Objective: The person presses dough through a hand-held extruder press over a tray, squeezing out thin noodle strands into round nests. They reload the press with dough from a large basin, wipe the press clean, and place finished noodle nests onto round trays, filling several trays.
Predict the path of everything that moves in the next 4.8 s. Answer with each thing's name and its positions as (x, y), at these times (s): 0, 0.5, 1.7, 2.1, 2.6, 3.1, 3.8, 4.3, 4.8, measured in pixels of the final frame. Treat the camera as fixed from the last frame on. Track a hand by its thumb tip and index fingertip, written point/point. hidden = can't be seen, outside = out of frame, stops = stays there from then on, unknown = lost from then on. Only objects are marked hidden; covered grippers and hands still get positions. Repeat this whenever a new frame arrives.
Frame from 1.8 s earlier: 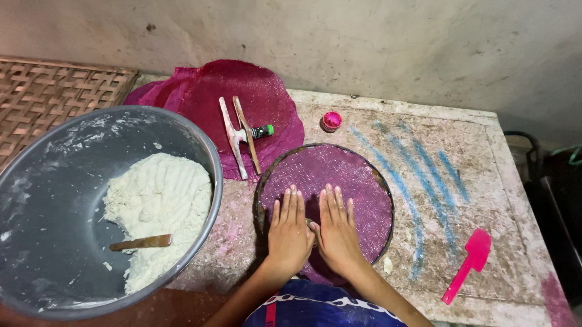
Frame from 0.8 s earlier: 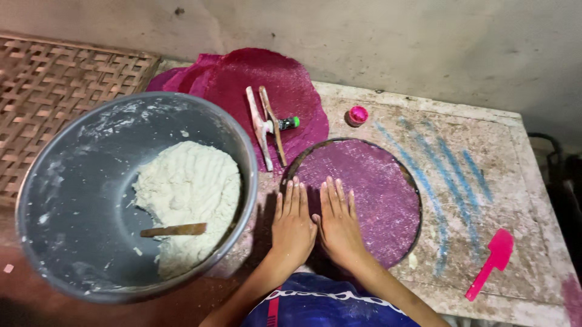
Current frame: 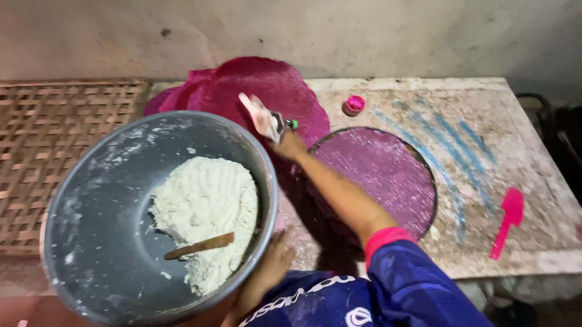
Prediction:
wooden press plunger half: (261, 118) (404, 125) (359, 177) (355, 176) (356, 167) (354, 158) (333, 152) (341, 142) (347, 121)
wooden press barrel half with nozzle: (278, 124) (380, 139) (344, 195) (344, 195) (344, 185) (344, 179) (327, 168) (333, 159) (333, 134)
round woven tray with purple mesh liner: (371, 189) (369, 189) (372, 177) stops
left hand: (297, 245)/(293, 223) (321, 200)/(313, 192) (289, 153)/(306, 158) (288, 154)/(305, 157) (316, 166)/(329, 176) (285, 129)/(309, 125) (273, 123)/(292, 130) (294, 123)/(319, 122) (324, 151)/(313, 130)
right hand: (262, 140)/(277, 121) (441, 163)/(425, 165) (384, 175)/(406, 198) (384, 170)/(401, 190) (387, 160)/(395, 177) (383, 147)/(398, 175) (364, 138)/(373, 153) (370, 133)/(382, 147) (377, 125)/(373, 128)

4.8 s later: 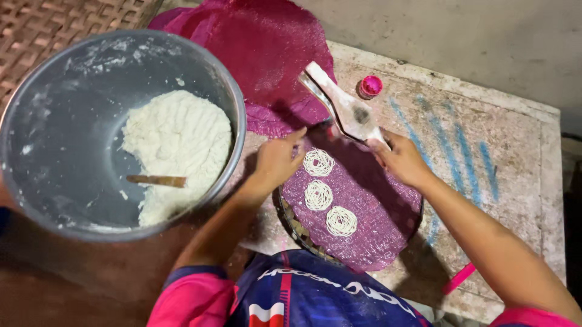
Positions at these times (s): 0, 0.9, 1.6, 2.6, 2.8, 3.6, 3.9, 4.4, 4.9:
wooden press plunger half: (356, 116) (188, 178) (59, 104) (135, 132) (142, 139) (59, 58) (112, 100) (105, 110) (113, 97)
wooden press barrel half with nozzle: (337, 125) (68, 159) (33, 165) (116, 173) (106, 171) (58, 124) (91, 146) (75, 145) (95, 155)
flat wooden spatula: (156, 181) (156, 181) hidden (169, 156) (161, 152) (129, 136) (158, 140) (127, 149) (137, 162)
left hand: (307, 147)/(304, 121) (82, 190)/(111, 189) (67, 160)/(54, 138) (125, 174)/(111, 144) (130, 180)/(125, 155) (83, 129)/(19, 82) (110, 145)/(72, 103) (100, 153)/(86, 120) (120, 180)/(130, 154)
right hand: (368, 140)/(367, 140) (227, 162)/(213, 137) (179, 168)/(182, 164) (148, 162)/(155, 154) (139, 183)/(130, 173) (114, 146)/(100, 122) (145, 148)/(146, 142) (99, 152)/(89, 139) (120, 123)/(134, 55)

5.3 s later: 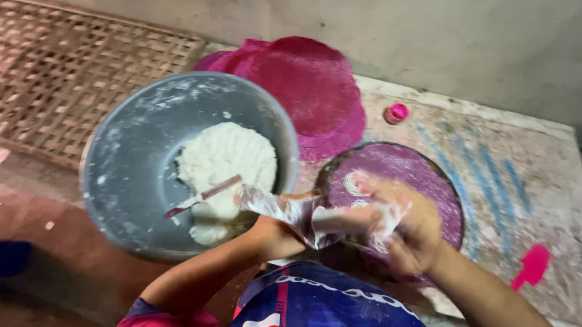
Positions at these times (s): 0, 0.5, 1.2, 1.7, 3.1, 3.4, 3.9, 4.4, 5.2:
wooden press plunger half: (382, 223) (449, 216) (499, 226) (412, 212) (403, 184) (406, 179) (427, 180) (423, 163) (428, 162)
wooden press barrel half with nozzle: (300, 216) (395, 216) (448, 206) (371, 224) (378, 190) (380, 183) (397, 190) (400, 172) (405, 168)
round woven tray with purple mesh liner: (389, 209) (389, 209) (397, 223) stops
left hand: (334, 246)/(328, 213) (410, 238)/(416, 222) (334, 205)/(333, 187) (331, 150)/(372, 142) (345, 131)/(368, 139) (351, 169)/(352, 169) (355, 115)/(383, 117) (362, 105)/(374, 114) (379, 136)/(397, 164)
right hand: (384, 237)/(375, 195) (467, 275)/(427, 225) (475, 282)/(449, 243) (437, 244)/(399, 255) (425, 201)/(416, 228) (426, 200)/(418, 215) (444, 198)/(426, 225) (439, 180)/(435, 206) (446, 179)/(439, 204)

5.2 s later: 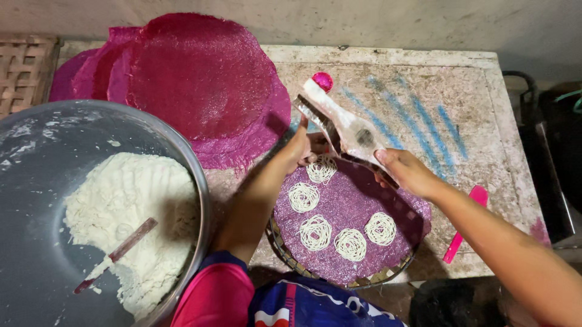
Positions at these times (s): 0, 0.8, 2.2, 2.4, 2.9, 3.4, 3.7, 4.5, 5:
wooden press plunger half: (360, 136) (369, 193) (397, 172) (383, 179) (382, 154) (385, 146) (386, 145) outside (127, 299)
wooden press barrel half with nozzle: (338, 148) (347, 204) (373, 177) (363, 193) (364, 170) (368, 159) (367, 156) (262, 258) (10, 269)
left hand: (305, 115)/(333, 139) (291, 132)/(309, 151) (328, 179)/(331, 167) (311, 125)/(336, 127) (307, 105)/(323, 124) (314, 98)/(331, 113) (343, 120)/(366, 146) (273, 257)/(293, 262) (35, 300)/(69, 282)
right hand: (380, 153)/(379, 178) (392, 209)/(396, 231) (416, 192)/(413, 209) (412, 188)/(408, 216) (399, 167)/(405, 182) (405, 158)/(413, 173) (408, 159)/(408, 168) outside/(354, 269) (179, 268)/(176, 248)

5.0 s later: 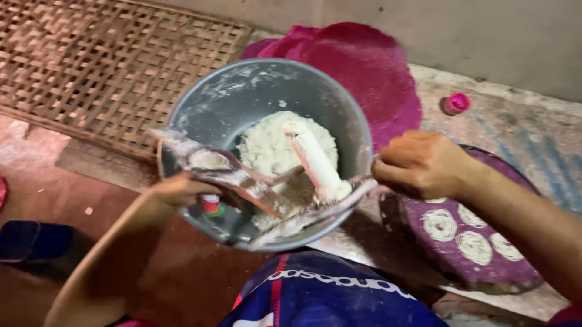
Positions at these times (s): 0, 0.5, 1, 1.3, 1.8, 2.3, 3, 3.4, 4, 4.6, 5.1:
wooden press plunger half: (327, 202) (241, 130) (227, 122) (228, 124) (240, 126) (253, 138) (281, 129) (273, 123) (226, 76) (218, 68) (479, 175)
wooden press barrel half with nozzle: (215, 167) (207, 169) (202, 172) (202, 171) (219, 171) (226, 172) (237, 162) (230, 162) (204, 128) (195, 117) (352, 203)
flat wooden spatula: (286, 175) (257, 189) (262, 183) (284, 202) (297, 185) (253, 169) (269, 158) (255, 153) (253, 152) (261, 179) (259, 186)
left hand: (224, 195)/(238, 195) (226, 180)/(227, 165) (225, 175)/(222, 162) (224, 176)/(217, 156) (233, 171)/(218, 132) (247, 180)/(242, 152) (255, 173)/(262, 148) (245, 164)/(242, 129) (223, 131)/(203, 93) (219, 131)/(217, 118) (369, 227)/(373, 200)
right hand: (381, 188)/(383, 172) (286, 183)/(277, 172) (283, 188)/(280, 180) (306, 208)/(306, 208) (328, 184)/(322, 188) (290, 175)/(269, 160) (309, 168)/(296, 159) (290, 163)/(266, 144) (273, 171)/(265, 148) (294, 182)/(283, 167) (489, 181)/(485, 125)

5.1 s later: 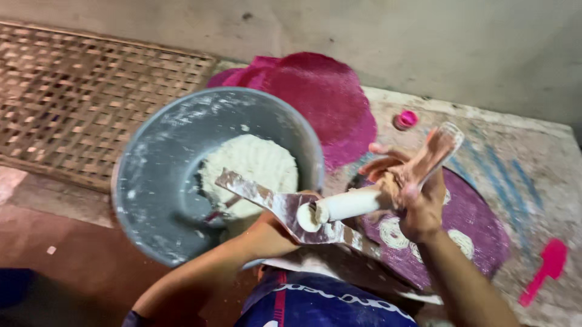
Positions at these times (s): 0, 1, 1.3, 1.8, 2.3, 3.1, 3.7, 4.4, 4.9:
wooden press plunger half: (400, 183) (568, 232) outside (515, 247) (498, 223) (506, 220) (507, 231) (480, 257) (485, 258)
wooden press barrel half with nozzle: (305, 218) (502, 212) (545, 219) (470, 249) (465, 232) (479, 225) (471, 225) (452, 260) (457, 264)
round woven tray with purple mesh liner: (432, 227) (403, 224) (393, 216) (424, 206) stops
left hand: (320, 240)/(324, 214) (361, 238)/(330, 205) (334, 200)/(336, 180) (431, 168)/(471, 169) (434, 160)/(444, 164) (445, 157)/(455, 164) (436, 216)/(434, 207) (413, 185)/(429, 198) (417, 188)/(433, 200)
right hand: (407, 188)/(401, 140) (551, 291)/(512, 242) outside/(531, 242) (549, 291)/(487, 289) (521, 255)/(499, 286) (527, 250)/(528, 285) (529, 261)/(514, 275) (514, 284)/(507, 323) (513, 285)/(512, 325)

